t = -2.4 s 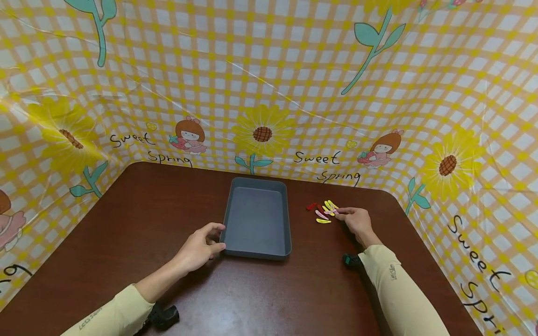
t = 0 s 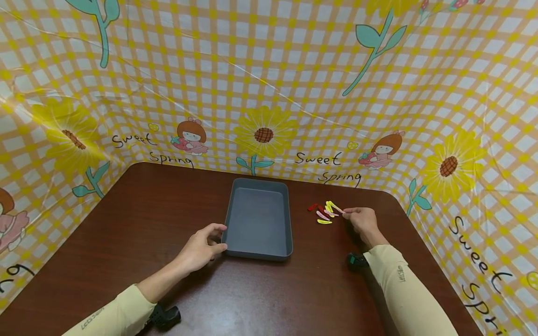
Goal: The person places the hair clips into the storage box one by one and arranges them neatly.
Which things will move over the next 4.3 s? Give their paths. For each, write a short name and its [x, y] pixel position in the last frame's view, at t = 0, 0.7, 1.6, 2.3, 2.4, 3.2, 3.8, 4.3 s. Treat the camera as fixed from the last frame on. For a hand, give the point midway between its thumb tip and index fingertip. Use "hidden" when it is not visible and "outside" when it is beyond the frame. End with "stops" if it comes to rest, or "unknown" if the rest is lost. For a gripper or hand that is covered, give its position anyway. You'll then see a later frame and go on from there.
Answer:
pink hair clip: [338, 209] [332, 203] [308, 193] [287, 189] [286, 188] [269, 188] [257, 189] [251, 192]
right hand: [356, 212] [349, 206] [327, 195] [307, 191] [305, 191] [288, 189] [276, 191] [272, 193]

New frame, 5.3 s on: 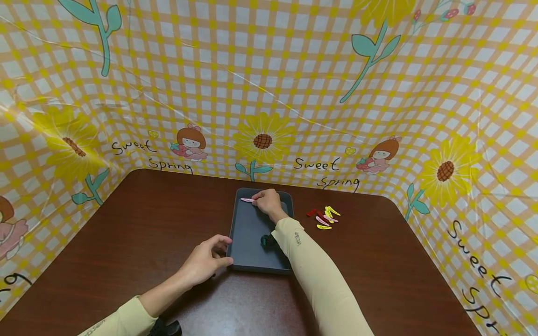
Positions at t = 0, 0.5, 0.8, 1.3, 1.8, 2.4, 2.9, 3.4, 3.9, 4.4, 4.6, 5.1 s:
right hand: [267, 200] [266, 200] [266, 200] [265, 200] [266, 200] [267, 198] [268, 197] [274, 196] [282, 194] [296, 196] [303, 197] [320, 199]

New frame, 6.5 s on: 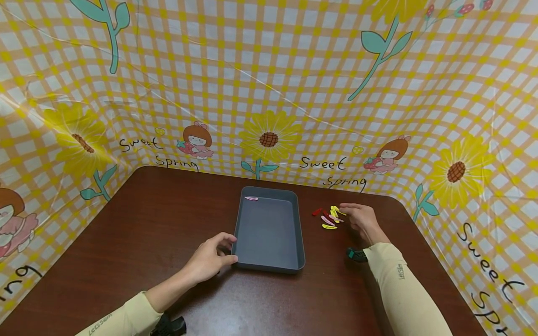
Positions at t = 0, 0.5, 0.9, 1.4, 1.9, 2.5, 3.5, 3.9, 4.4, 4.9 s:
right hand: [353, 206] [354, 208] [352, 208] [350, 210] [352, 210] [357, 214] [357, 211] [357, 214] stops

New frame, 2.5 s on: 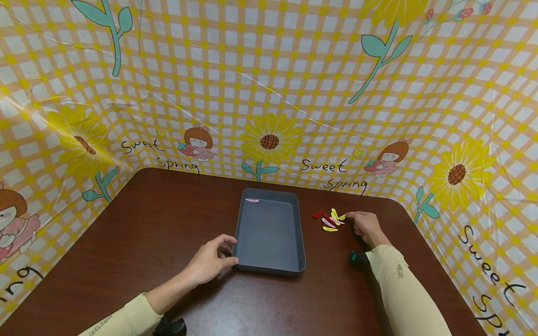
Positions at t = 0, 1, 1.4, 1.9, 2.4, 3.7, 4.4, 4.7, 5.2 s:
yellow hair clip: [341, 217] [341, 216] [342, 216] [342, 217] [343, 217] [342, 209] [329, 201] [323, 199] [313, 196]
right hand: [358, 216] [358, 213] [358, 217] [358, 218] [359, 218] [358, 211] [347, 203] [341, 200] [330, 197]

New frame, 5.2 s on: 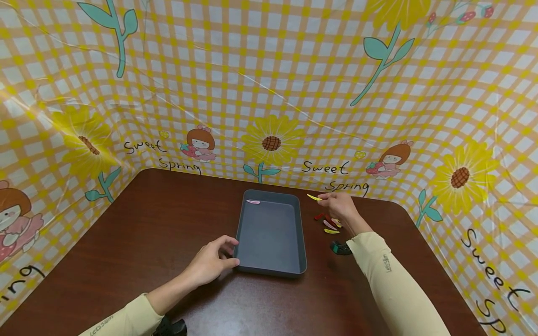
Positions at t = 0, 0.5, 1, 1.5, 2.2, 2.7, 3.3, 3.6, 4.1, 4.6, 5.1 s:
yellow hair clip: [314, 198] [300, 194] [285, 193] [275, 194] [262, 198] [257, 201] [254, 203] stops
right hand: [331, 199] [318, 195] [303, 194] [293, 194] [280, 199] [275, 201] [272, 203] stops

